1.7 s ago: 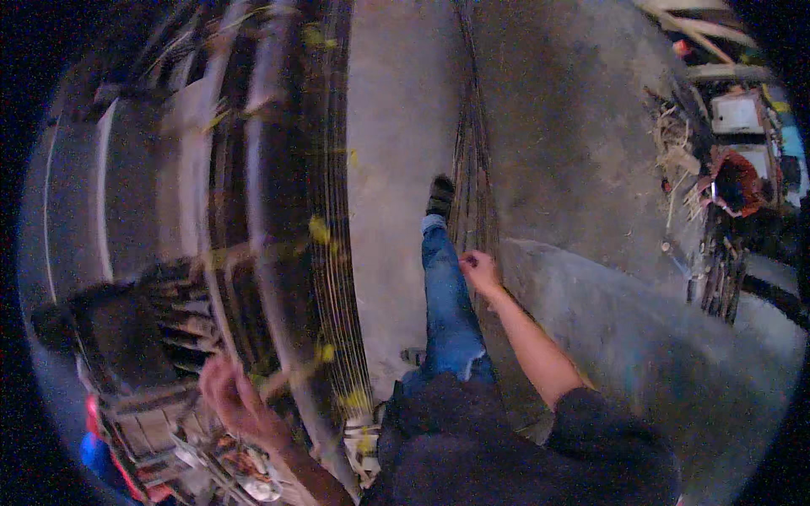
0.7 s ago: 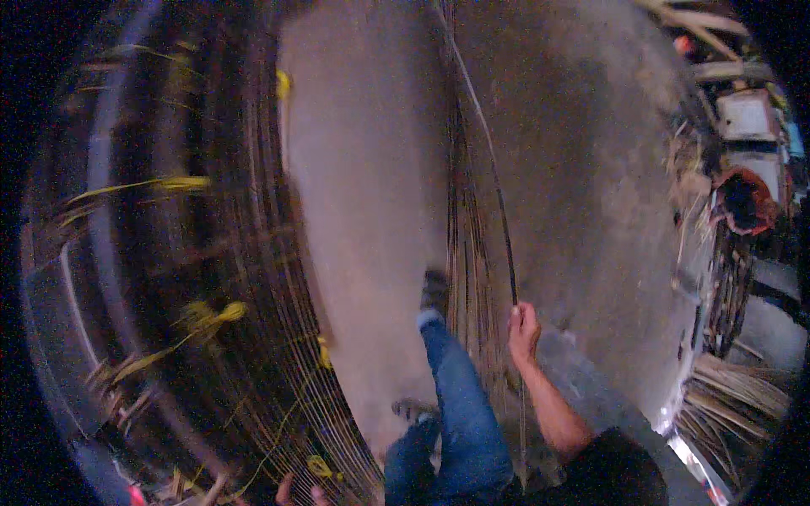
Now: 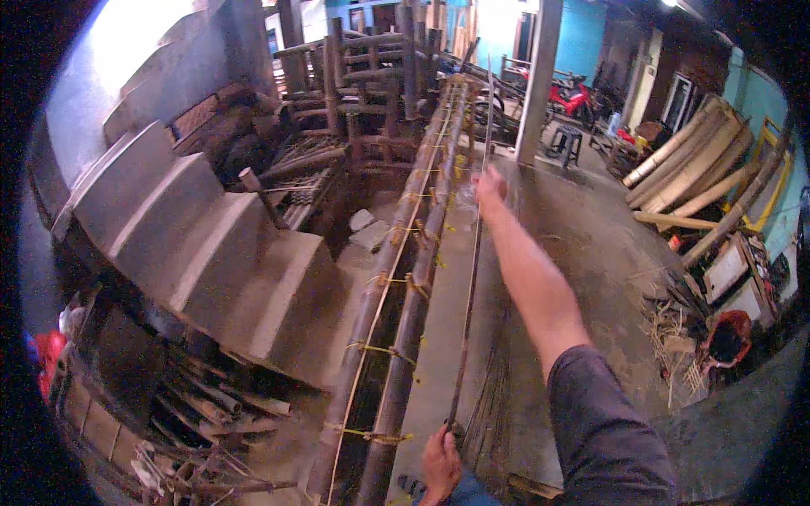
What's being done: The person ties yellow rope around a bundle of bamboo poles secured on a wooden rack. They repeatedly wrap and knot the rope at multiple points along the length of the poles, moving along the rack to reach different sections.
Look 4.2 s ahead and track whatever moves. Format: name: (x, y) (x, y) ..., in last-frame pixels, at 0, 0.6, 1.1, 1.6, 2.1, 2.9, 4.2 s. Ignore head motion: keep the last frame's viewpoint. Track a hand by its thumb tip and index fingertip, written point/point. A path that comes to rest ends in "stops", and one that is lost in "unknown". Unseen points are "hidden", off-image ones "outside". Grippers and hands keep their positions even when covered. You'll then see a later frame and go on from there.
long thin bamboo strip: (476, 266) (409, 305) (397, 207) (397, 207) (397, 207) (397, 207) (457, 73)
left hand: (448, 439)/(445, 430) outside/(374, 499) outside (465, 286)/(465, 281) (487, 189)/(491, 185) (489, 125)/(489, 127) (477, 56)/(472, 53)
right hand: (474, 176)/(475, 168) (417, 260)/(419, 253) (508, 431)/(512, 429) (495, 323)/(498, 324) (519, 260)/(520, 264) (506, 165)/(507, 167) (463, 64)/(462, 66)

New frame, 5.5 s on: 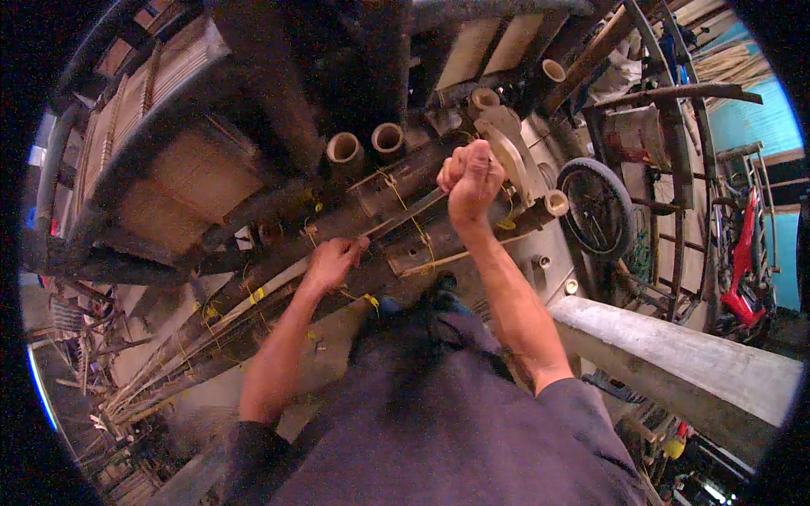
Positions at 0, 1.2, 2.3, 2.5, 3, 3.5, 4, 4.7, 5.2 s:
long thin bamboo strip: (291, 272) (368, 206) stops
yellow rope 1: hidden hidden (510, 195) (517, 214) (448, 163) (466, 195) (507, 176) stops
yellow rope 2: (408, 210) (387, 204) (325, 270) stops
yellow rope 3: (311, 234) (311, 234) (311, 234) (311, 234) (311, 234) (311, 234) (311, 234) (302, 232) (324, 257)
left hand: (361, 242)/(349, 261) (415, 212)/(406, 212) (349, 176)/(337, 189) (456, 172)/(448, 172) (474, 179)/(468, 180) (442, 92)/(447, 100) (319, 151)/(319, 147) (344, 250)/(337, 247) (302, 172)/(313, 179)
right hand: (496, 137)/(476, 162) (374, 142)/(384, 139) (510, 247)/(517, 234) (539, 213)/(532, 207) (426, 109)/(416, 107) (490, 263)/(479, 255) (416, 346)/(403, 326) (266, 190)/(268, 187) (348, 332)/(341, 326)

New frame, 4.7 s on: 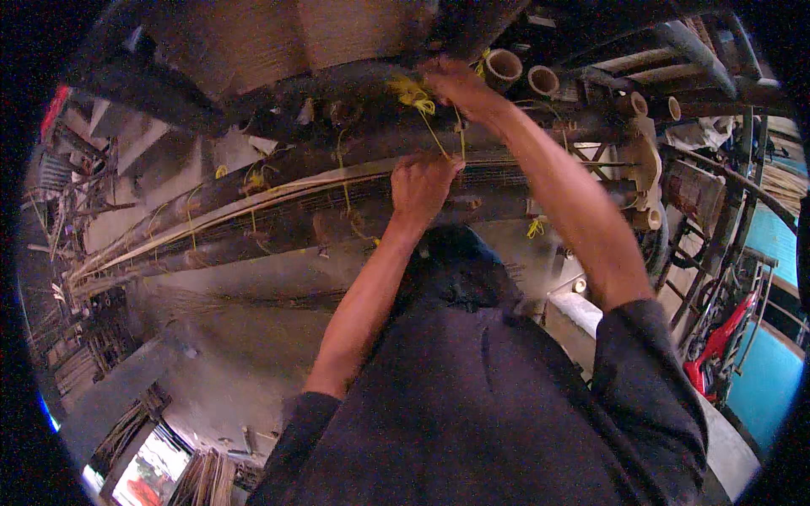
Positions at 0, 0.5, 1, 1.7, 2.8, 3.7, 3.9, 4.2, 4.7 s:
yellow rope 3: (437, 133) (436, 171) (400, 110) hidden hidden hidden hidden hidden hidden
yellow rope 4: (346, 190) (339, 198) (333, 205) (328, 204) (356, 218) stops
yellow rope 5: (253, 215) (253, 215) (253, 215) (253, 215) (195, 206) (260, 242) (254, 232) (283, 235) (228, 262)
left hand: (457, 170)/(449, 164) (431, 71)/(433, 84) (330, 154)/(333, 148) (326, 195)/(321, 195) (252, 212)/(251, 206) (257, 227)/(258, 228) (248, 164)/(258, 169) (262, 157)/(267, 162) (184, 229)/(194, 224)
right hand: (424, 67)/(415, 66) (425, 261)/(418, 252) (363, 253)/(358, 252) (307, 253)/(322, 256) (183, 186)/(185, 175) (247, 303)/(255, 296) (263, 306)/(271, 303) (297, 252)/(291, 243) (232, 292)/(247, 298)

